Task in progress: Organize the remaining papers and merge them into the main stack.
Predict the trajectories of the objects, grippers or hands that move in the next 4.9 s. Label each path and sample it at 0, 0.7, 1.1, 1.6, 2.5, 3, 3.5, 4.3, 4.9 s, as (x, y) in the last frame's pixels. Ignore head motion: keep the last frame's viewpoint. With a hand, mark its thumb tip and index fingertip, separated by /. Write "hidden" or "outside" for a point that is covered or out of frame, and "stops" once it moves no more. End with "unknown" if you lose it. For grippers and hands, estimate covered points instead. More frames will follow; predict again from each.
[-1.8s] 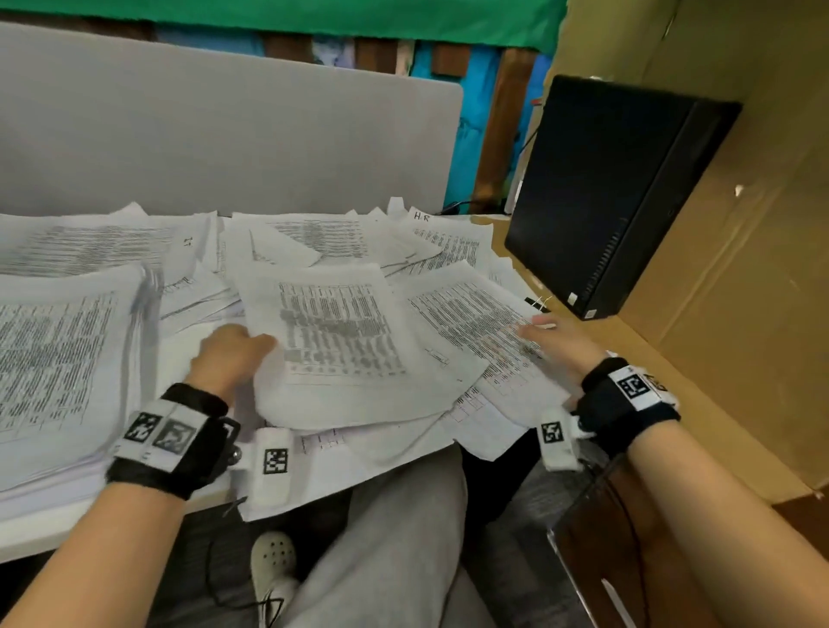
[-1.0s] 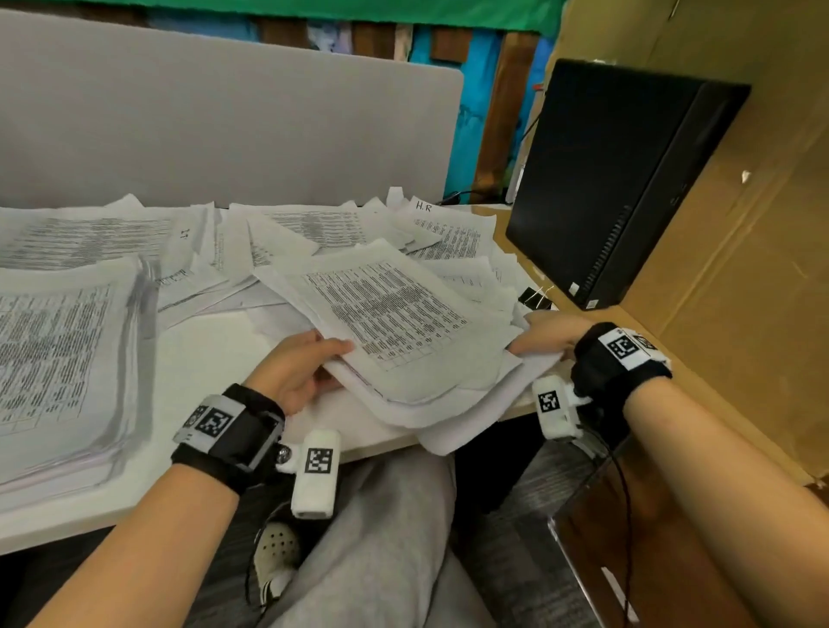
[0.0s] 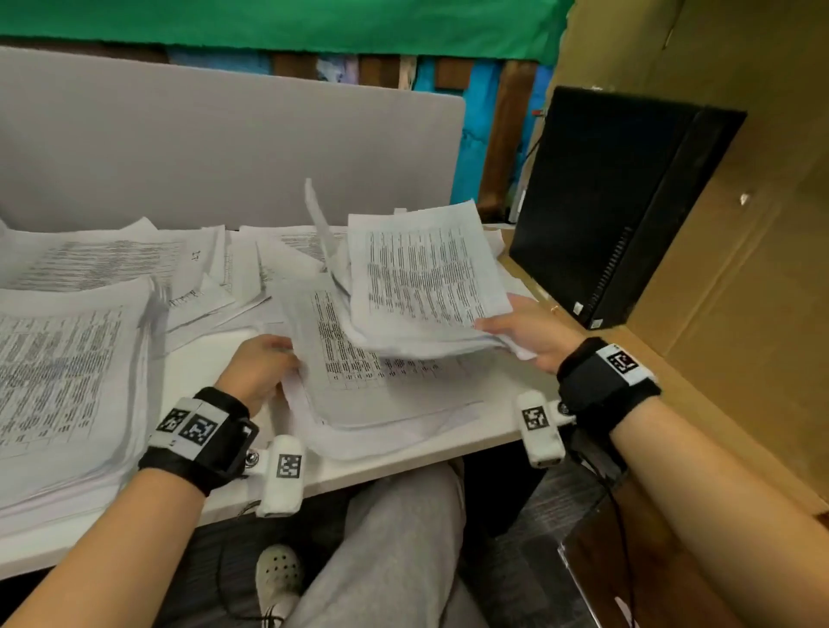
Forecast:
bundle of printed sheets: (382, 339) (375, 336) (396, 335) (369, 247) (373, 234) (356, 259) (348, 339) (366, 282) (376, 232)
left hand: (297, 365)/(300, 350) (357, 374)/(355, 367) (384, 323)/(403, 307) (264, 303)/(283, 295) (290, 252)/(295, 223) (293, 273)/(300, 252) (282, 340)/(294, 323) (303, 282)/(301, 250) (349, 164)/(346, 138)
right hand: (478, 327)/(463, 302) (403, 361)/(418, 351) (440, 320)/(436, 334) (418, 308)/(404, 296) (429, 244)/(426, 237) (429, 237)/(422, 248) (511, 163)/(494, 164) (429, 264)/(428, 273) (413, 148)/(415, 129)

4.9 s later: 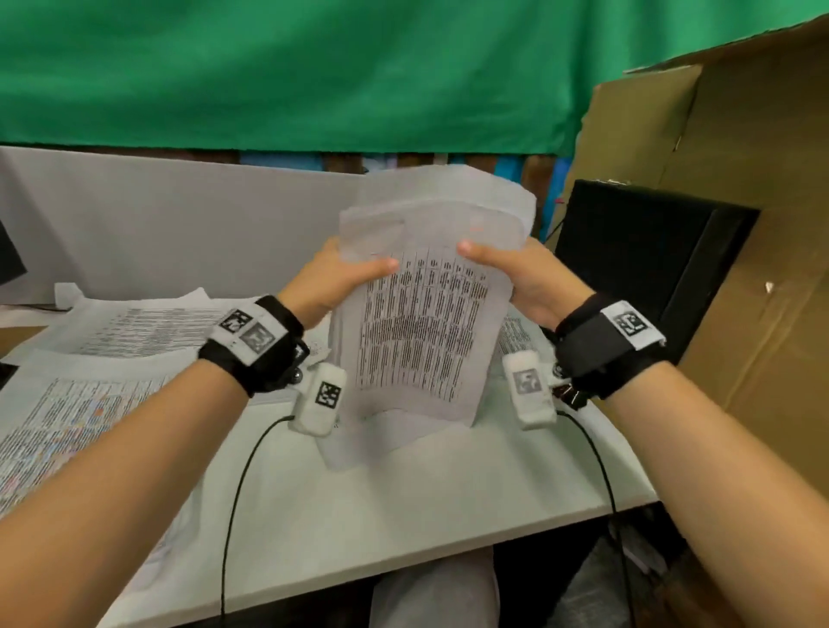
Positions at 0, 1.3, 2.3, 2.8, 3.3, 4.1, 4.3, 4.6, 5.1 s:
bundle of printed sheets: (421, 317) (415, 307) (397, 402) (386, 409) (387, 414) (406, 354) (419, 277) (419, 316) (419, 306)
left hand: (401, 260)/(398, 237) (366, 301)/(370, 284) (341, 397)/(351, 390) (327, 400)/(337, 394) (318, 395)/(324, 408) (352, 331)/(350, 312) (369, 241)/(364, 228) (397, 250)/(405, 216) (371, 308)/(371, 298)
right hand: (458, 247)/(457, 228) (515, 212)/(522, 210) (453, 360)/(442, 375) (445, 403)/(445, 412) (477, 329)/(473, 334) (456, 349)/(449, 341) (467, 266)/(466, 246) (476, 252)/(473, 232) (435, 331)/(441, 310)

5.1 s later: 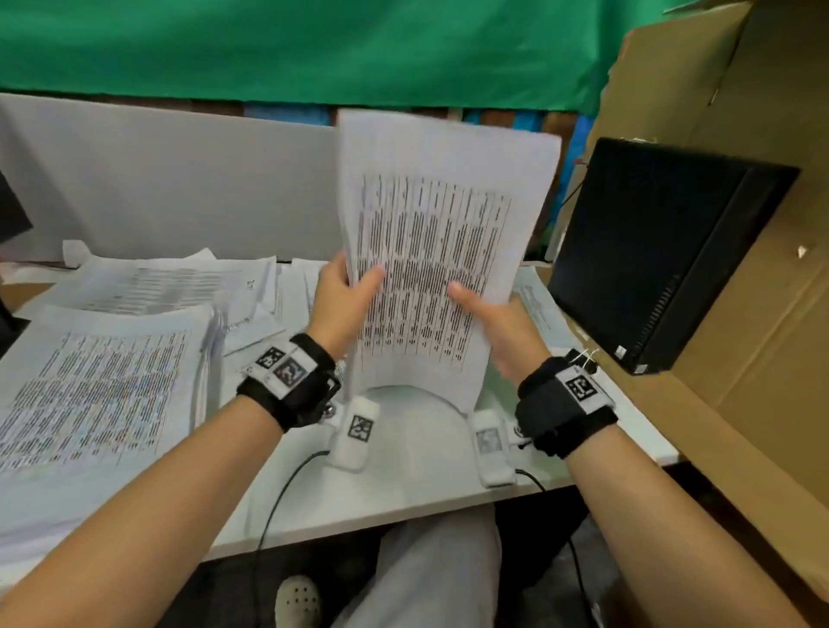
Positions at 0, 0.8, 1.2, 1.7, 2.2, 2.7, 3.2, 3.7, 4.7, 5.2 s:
bundle of printed sheets: (430, 265) (440, 344) (446, 341) (474, 284) (445, 346) (466, 278) (397, 267) (344, 265) (108, 412) (108, 412)
bundle of printed sheets with handwritten labels: (363, 283) (363, 283) (363, 283) (363, 283) (363, 283) (363, 283) (363, 283) (363, 283) (363, 283) (381, 272)
left hand: (381, 266)/(381, 256) (373, 357)/(334, 345) (411, 340)/(431, 319) (393, 285)/(401, 252) (380, 353)/(367, 342) (383, 318)/(387, 289) (315, 150)/(325, 144) (287, 308)/(262, 302) (302, 304)/(298, 297) (357, 310)/(357, 305)
right hand: (447, 291)/(453, 270) (466, 375)/(468, 362) (493, 371)/(484, 359) (498, 367)/(492, 360) (506, 348)/(488, 354) (491, 329)/(494, 301) (427, 208)/(421, 201) (346, 348)/(352, 331) (433, 306)/(437, 313) (398, 304)/(402, 302)

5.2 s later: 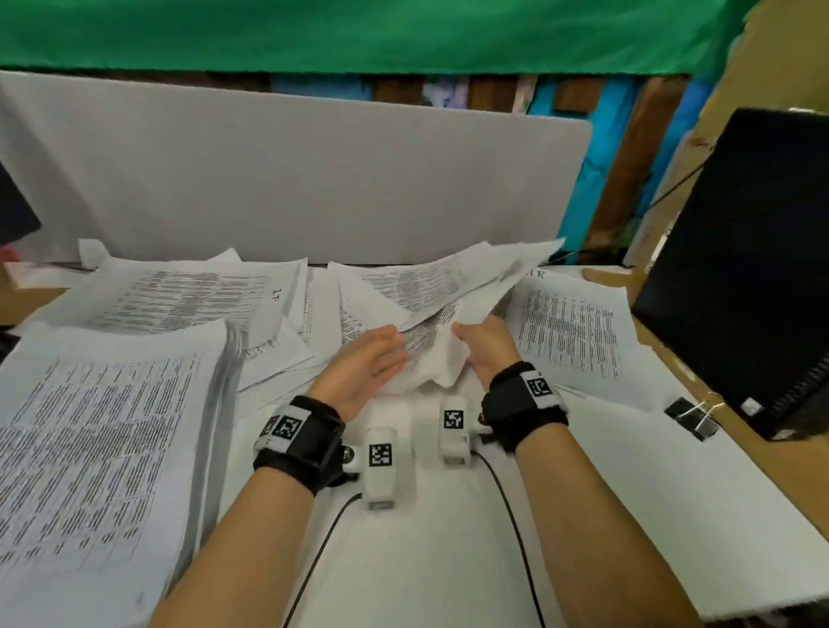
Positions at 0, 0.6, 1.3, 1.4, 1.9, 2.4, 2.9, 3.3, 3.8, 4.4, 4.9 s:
bundle of printed sheets with handwritten labels: (434, 295) (446, 312) (398, 341) (399, 336) (406, 340) (417, 377) (413, 332) (416, 348) (419, 338) (359, 294) (366, 285)
printed sheet marked H.R.: (570, 330) (570, 330) (561, 323) (563, 325) (582, 290) (419, 279) (403, 319) (408, 346) (354, 344) hidden hidden
left hand: (401, 338)/(400, 329) (413, 349)/(408, 327) (357, 334)/(355, 330) (361, 350)/(357, 334) (365, 339)/(360, 334) (353, 330)/(366, 335) (378, 353)/(369, 329) (374, 369)/(351, 319) (367, 326)/(383, 330) (326, 331)/(323, 320) (329, 324)/(332, 310)
right hand: (450, 327)/(453, 322) (512, 310)/(492, 303) (622, 341)/(673, 347) (606, 349)/(651, 354) (630, 323)/(630, 317) (500, 338)/(491, 319) (546, 337)/(577, 341) (628, 298)/(644, 276) (473, 374)/(458, 371) (503, 323)/(505, 315) (574, 284)/(568, 278)

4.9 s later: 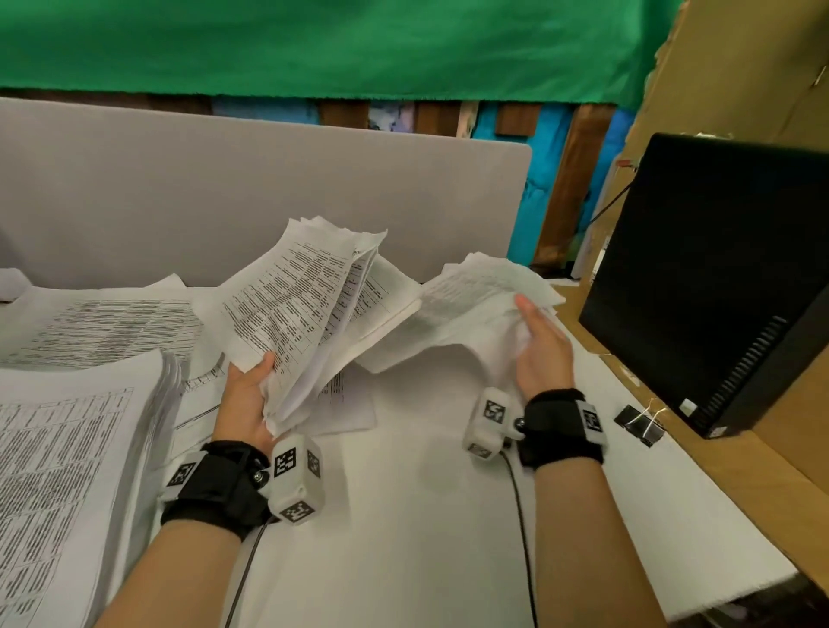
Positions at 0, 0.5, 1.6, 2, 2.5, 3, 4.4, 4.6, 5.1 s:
bundle of printed sheets with handwritten labels: (308, 308) (375, 341) (411, 354) (405, 370) (423, 285) (434, 314) (414, 306) (345, 272) (77, 461)
left hand: (274, 350)/(279, 335) (321, 355)/(329, 342) (336, 379)/(344, 377) (356, 400)/(365, 387) (368, 301)/(364, 288) (431, 213)/(390, 180) (349, 377)/(356, 370) (228, 358)/(238, 345) outside
right hand: (518, 299)/(513, 293) (460, 380)/(476, 345) (504, 370)/(501, 361) (505, 359)/(492, 354) (521, 373)/(502, 334) (587, 236)/(565, 206) (457, 378)/(452, 353) (372, 354)/(364, 334) (44, 518)/(62, 490)

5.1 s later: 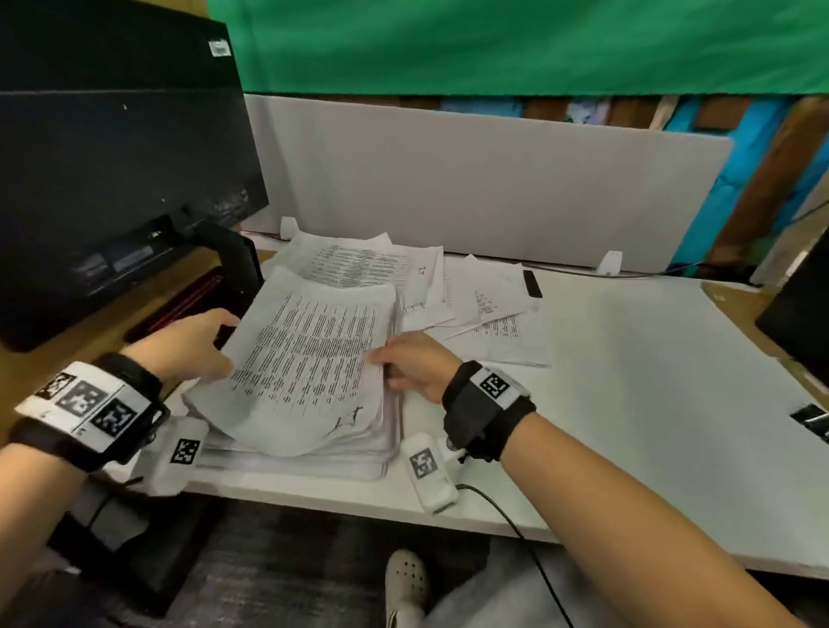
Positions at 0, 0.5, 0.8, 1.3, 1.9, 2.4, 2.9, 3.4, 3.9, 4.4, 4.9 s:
bundle of printed sheets marked I.T.: (363, 268) (363, 268) (369, 258) (432, 230) (618, 298) (579, 359) (609, 367) (572, 378) (622, 241) (639, 255) (603, 263)
loose printed sheets marked I.T.: hidden hidden hidden hidden (718, 424) (669, 482) stops
left hand: (231, 371)/(237, 321) (420, 285)/(403, 272) (427, 306)/(409, 301) (488, 301)/(479, 276) (552, 319)/(513, 313) (509, 310)/(522, 284) (551, 281)/(554, 260) (495, 353)/(473, 352) (546, 278)/(534, 253) (601, 242)/(590, 218) (528, 331)/(523, 315)
right hand: (364, 358)/(364, 348) (492, 295)/(504, 292) (425, 307)/(429, 307) (485, 310)/(481, 312) (717, 400)/(696, 391) (761, 385)/(820, 360) (643, 387)/(636, 365) (636, 393)/(649, 381) (660, 328)/(648, 305) (651, 277)/(661, 243) (623, 344)/(615, 325)

